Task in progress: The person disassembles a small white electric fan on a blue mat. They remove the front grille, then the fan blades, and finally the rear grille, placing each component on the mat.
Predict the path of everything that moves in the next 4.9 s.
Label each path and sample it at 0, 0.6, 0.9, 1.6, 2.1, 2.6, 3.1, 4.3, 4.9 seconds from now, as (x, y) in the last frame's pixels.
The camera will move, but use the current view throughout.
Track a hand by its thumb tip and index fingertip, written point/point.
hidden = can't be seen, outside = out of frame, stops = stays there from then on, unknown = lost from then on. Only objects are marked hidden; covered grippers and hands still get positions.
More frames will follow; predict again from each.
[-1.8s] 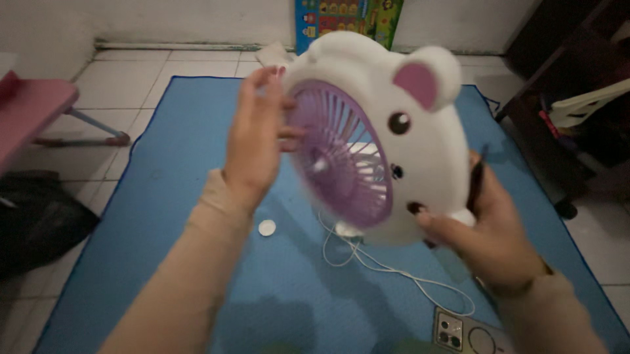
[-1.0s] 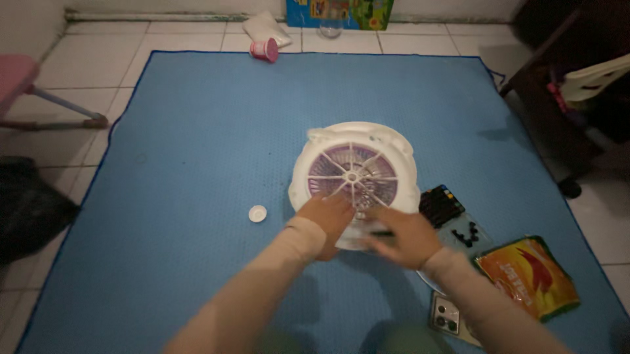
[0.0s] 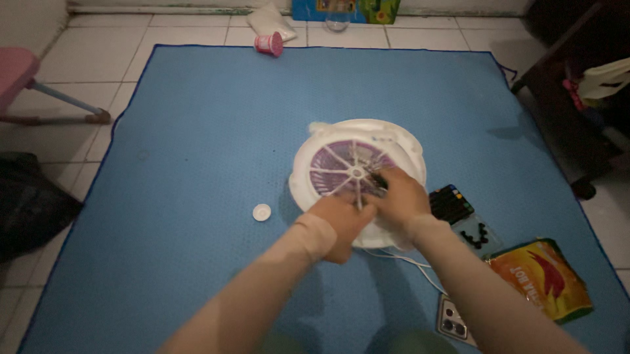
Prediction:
white bear-shaped fan front cover: (354, 179) (371, 187) (371, 186) (365, 192) (353, 175) (170, 136) (162, 204) (162, 215) (162, 215)
round purple grille: (352, 173) (368, 179) (372, 178) (363, 196) (344, 196) (344, 196) (344, 196) (194, 205) (152, 209)
small black screwdriver: (378, 181) (379, 180) (378, 184) (366, 189) (362, 171) (248, 186) (236, 216) (254, 174) (230, 207)
left hand: (338, 242)/(362, 211) (338, 196)/(343, 179) (350, 210)/(355, 165) (355, 199)/(354, 176) (313, 171)/(291, 149) (112, 137)/(115, 113) (205, 239)/(202, 207) (203, 267)/(195, 222) (163, 252)/(167, 232)
right hand: (367, 197)/(373, 177) (375, 188)/(383, 175) (374, 191)/(379, 160) (370, 201)/(369, 171) (360, 179)/(359, 148) (232, 195)/(241, 181) (227, 223)/(231, 216) (239, 178)/(235, 185) (223, 212)/(227, 209)

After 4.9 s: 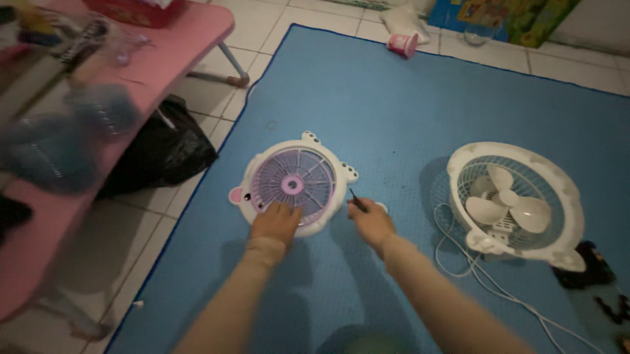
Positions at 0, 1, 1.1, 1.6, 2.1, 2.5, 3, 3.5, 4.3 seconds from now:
white fan body with blades: (514, 203) (514, 203) (520, 209) (505, 241) (497, 247) (491, 253) (490, 255) (485, 263) (503, 268)
small black screwdriver: (358, 203) (477, 205) (491, 233) (533, 317) (564, 273) (554, 287) (540, 297) (513, 306) (512, 307)
left hand: (294, 226)/(300, 209) (402, 230)/(408, 205) (430, 235)/(438, 207) (478, 261)/(496, 248) (520, 291)/(510, 266) (517, 273)/(519, 235) (504, 273)/(522, 242) (500, 287)/(520, 250) (510, 288)/(522, 260)
right hand: (353, 206)/(352, 203) (465, 210)/(473, 217) (468, 242)/(482, 229) (543, 319)/(527, 311) (573, 280)/(560, 270) (562, 293)/(552, 282) (543, 305)/(535, 298) (527, 320)/(518, 310) (510, 312)/(506, 304)

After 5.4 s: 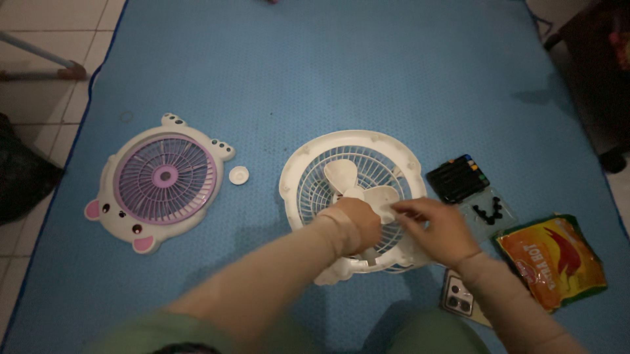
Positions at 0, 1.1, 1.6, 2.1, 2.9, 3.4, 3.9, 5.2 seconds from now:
left hand: (359, 241)/(361, 235) (372, 251)/(373, 245) (372, 253)/(361, 249) (375, 236)/(380, 226) (364, 243)/(368, 229) (367, 235)/(367, 229) (372, 238)/(376, 233) (372, 232)/(372, 221)
right hand: (397, 218)/(391, 207) (374, 246)/(369, 236) (368, 249)/(366, 237) (379, 238)/(380, 229) (363, 244)/(359, 232) (396, 217)/(389, 210) (387, 230)/(386, 224) (394, 227)/(381, 205)

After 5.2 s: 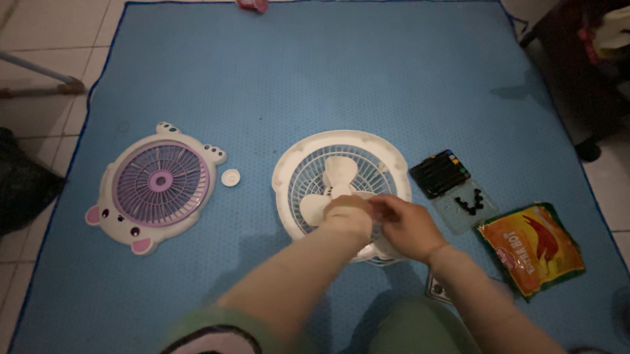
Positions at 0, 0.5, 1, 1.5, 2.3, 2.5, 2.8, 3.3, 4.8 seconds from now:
left hand: (363, 227)/(363, 216) (365, 225)/(365, 219) (365, 231)/(377, 227) (348, 233)/(339, 236) (350, 238)/(353, 230) (368, 229)/(367, 228) (363, 236)/(373, 231) (353, 230)/(360, 232) (332, 231)/(341, 218)
right hand: (382, 220)/(369, 199) (362, 225)/(363, 210) (360, 234)/(349, 221) (379, 202)/(376, 183) (384, 216)/(379, 208) (379, 227)/(370, 214) (369, 232)/(361, 193) (360, 232)/(358, 229) (369, 243)/(384, 229)

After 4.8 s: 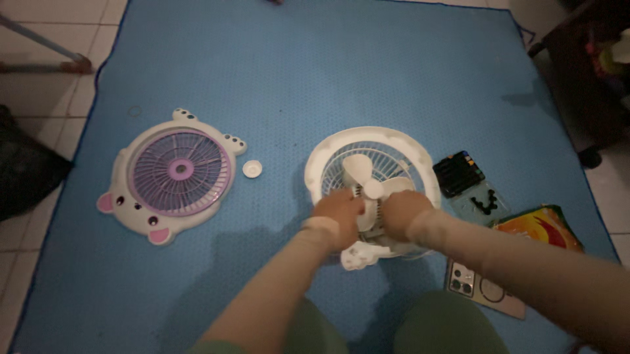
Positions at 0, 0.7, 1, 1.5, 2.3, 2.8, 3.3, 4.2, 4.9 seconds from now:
white fan body with blades: (372, 193) (370, 192) (371, 195) (370, 191) (368, 191) (361, 192) (358, 190) (366, 192) (367, 191)
left hand: (353, 226)/(361, 213) (345, 216)/(356, 204) (345, 216)/(356, 202) (355, 216)/(367, 203) (386, 231)/(394, 226) (360, 230)/(359, 223) (384, 209)/(379, 210) (384, 236)/(386, 234) (393, 215)/(386, 215)
right hand: (386, 238)/(399, 226) (393, 238)/(385, 236) (383, 231)/(387, 229) (385, 235)/(377, 234) (379, 227)/(382, 210) (410, 207)/(411, 197) (374, 226)/(387, 189) (377, 236)/(377, 196) (387, 219)/(398, 186)

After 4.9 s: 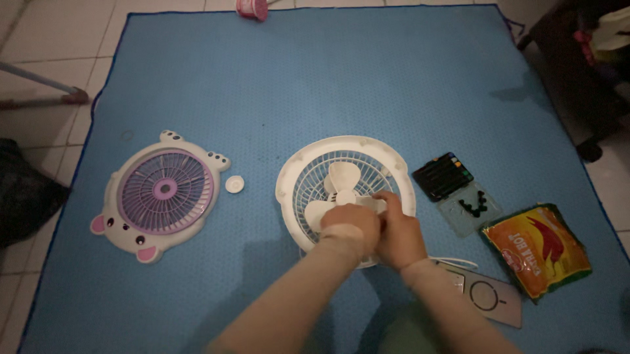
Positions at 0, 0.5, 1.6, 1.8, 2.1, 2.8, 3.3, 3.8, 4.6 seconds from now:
left hand: (371, 224)/(366, 224) (363, 239)/(372, 236) (361, 234)/(375, 227) (367, 232)/(370, 222) (377, 223)/(375, 224) (360, 234)/(359, 229) (377, 227)/(363, 222) (366, 238)/(369, 236) (365, 231)/(370, 222)
right hand: (367, 228)/(376, 194) (369, 233)/(369, 199) (368, 233)/(369, 193) (361, 234)/(369, 197) (362, 228)/(376, 196) (362, 238)/(366, 225) (366, 234)/(364, 226) (372, 231)/(369, 225) (363, 228)/(368, 203)

